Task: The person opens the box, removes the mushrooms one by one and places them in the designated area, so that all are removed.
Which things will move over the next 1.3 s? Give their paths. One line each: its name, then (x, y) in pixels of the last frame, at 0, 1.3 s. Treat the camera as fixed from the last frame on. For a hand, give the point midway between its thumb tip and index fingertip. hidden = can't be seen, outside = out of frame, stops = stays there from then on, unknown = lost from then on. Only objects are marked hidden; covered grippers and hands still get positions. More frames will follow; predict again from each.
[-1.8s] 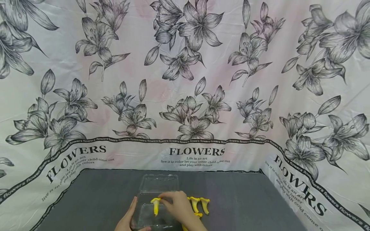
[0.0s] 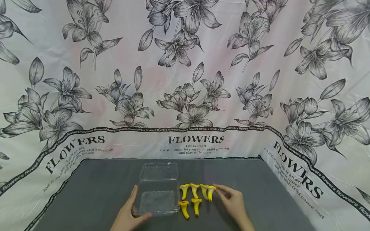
yellow chanterelle mushroom: (210, 192) (206, 204)
right hand: (216, 187) (210, 198)

